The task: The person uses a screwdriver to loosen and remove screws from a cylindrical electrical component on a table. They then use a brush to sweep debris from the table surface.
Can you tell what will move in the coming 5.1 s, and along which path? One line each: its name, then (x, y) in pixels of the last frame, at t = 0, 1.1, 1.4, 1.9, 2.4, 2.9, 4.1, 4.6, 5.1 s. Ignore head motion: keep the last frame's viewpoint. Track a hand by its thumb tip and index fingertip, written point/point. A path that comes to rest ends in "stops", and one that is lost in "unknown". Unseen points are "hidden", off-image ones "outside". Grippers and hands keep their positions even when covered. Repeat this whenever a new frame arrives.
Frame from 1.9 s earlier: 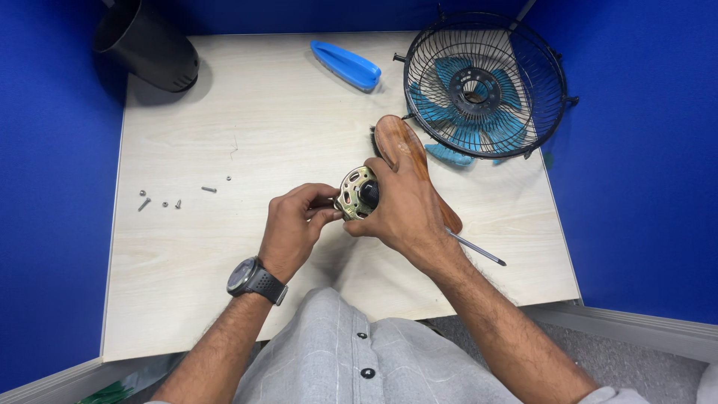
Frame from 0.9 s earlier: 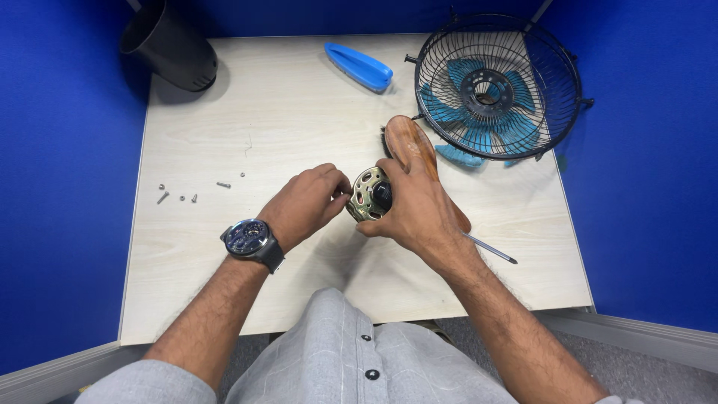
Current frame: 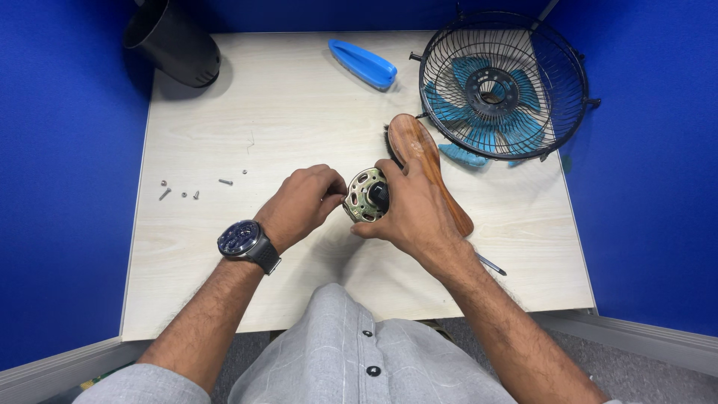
cylindrical metal fan motor: (368, 196) (369, 195) (369, 194) (370, 196) (387, 192) (337, 175) (273, 131) (241, 51) (240, 38)
black-handled screwdriver: (380, 196) (386, 197) (390, 196) (392, 198) (426, 191) (399, 185) (401, 172) (392, 179) (393, 185)
left hand: (341, 199)/(339, 194) (344, 192)/(341, 190) (347, 188)/(344, 190) (352, 188)/(351, 195) (343, 189)/(336, 210) (312, 143)/(354, 146) (318, 143)/(272, 89) (276, 75)/(217, 33) (266, 58)/(206, 19)
right hand: (356, 234)/(382, 169) (358, 235)/(390, 169) (359, 231)/(395, 172) (357, 229)/(398, 171) (386, 202)/(423, 170) (348, 194)/(380, 144) (363, 182)/(367, 182) (359, 190)/(364, 189) (361, 196)/(366, 194)

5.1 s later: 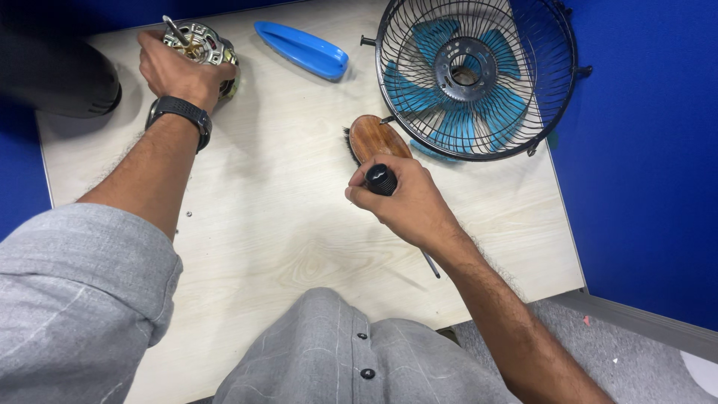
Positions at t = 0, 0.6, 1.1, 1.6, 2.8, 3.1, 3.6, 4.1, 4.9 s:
cylindrical metal fan motor: (202, 58) (208, 59) (225, 77) stops
black-handled screwdriver: (381, 180) (405, 187) (435, 200) (415, 208) (418, 267) (427, 263) (419, 276) (429, 302) (449, 312)
wooden brush with black bristles: (384, 146) (384, 146) (401, 167) (408, 168) (403, 230) (408, 220) (393, 234) (412, 257) (448, 264)
left hand: (235, 69)/(167, 38) (239, 80)/(165, 34) (249, 107)/(188, 64) (285, 255)/(265, 238) (282, 256)/(269, 250) (296, 265)/(282, 259) (303, 263)/(288, 265) (322, 261)/(310, 262) (327, 266)/(317, 265)
right hand: (351, 196)/(356, 193) (372, 198)/(378, 196) (419, 217)/(437, 193) (409, 220)/(423, 200) (416, 271)/(417, 271) (422, 271)/(430, 263) (417, 281)/(422, 277) (431, 308)/(434, 296) (444, 323)/(455, 317)

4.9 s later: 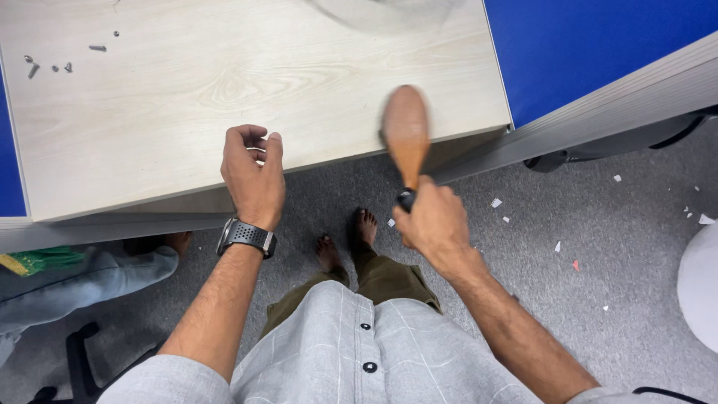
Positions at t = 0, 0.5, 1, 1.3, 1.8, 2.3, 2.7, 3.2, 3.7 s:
black-handled screwdriver: (406, 200) (426, 170) (314, 178) (323, 150) (266, 181) (285, 113) (262, 104) (349, 107) (443, 89)
wooden brush with black bristles: (408, 146) (439, 129) (275, 138) (302, 106) (206, 173) (232, 76) (191, 68) (288, 78) (428, 75)
left hand: (271, 137)/(260, 136) (273, 175)/(274, 186) (280, 255)/(279, 275) (219, 167)/(221, 197) (100, 100)/(122, 131) (112, 113)/(115, 127) (174, 35)/(203, 53) (241, 18)/(261, 51) outside/(358, 50)
right hand: (398, 210)/(411, 205) (410, 173)/(426, 179) (305, 193)/(314, 182) (317, 160)/(328, 164) (272, 203)/(280, 195) (286, 130)/(294, 124) (241, 127)/(249, 116) (352, 138)/(348, 118) (424, 116)/(454, 68)

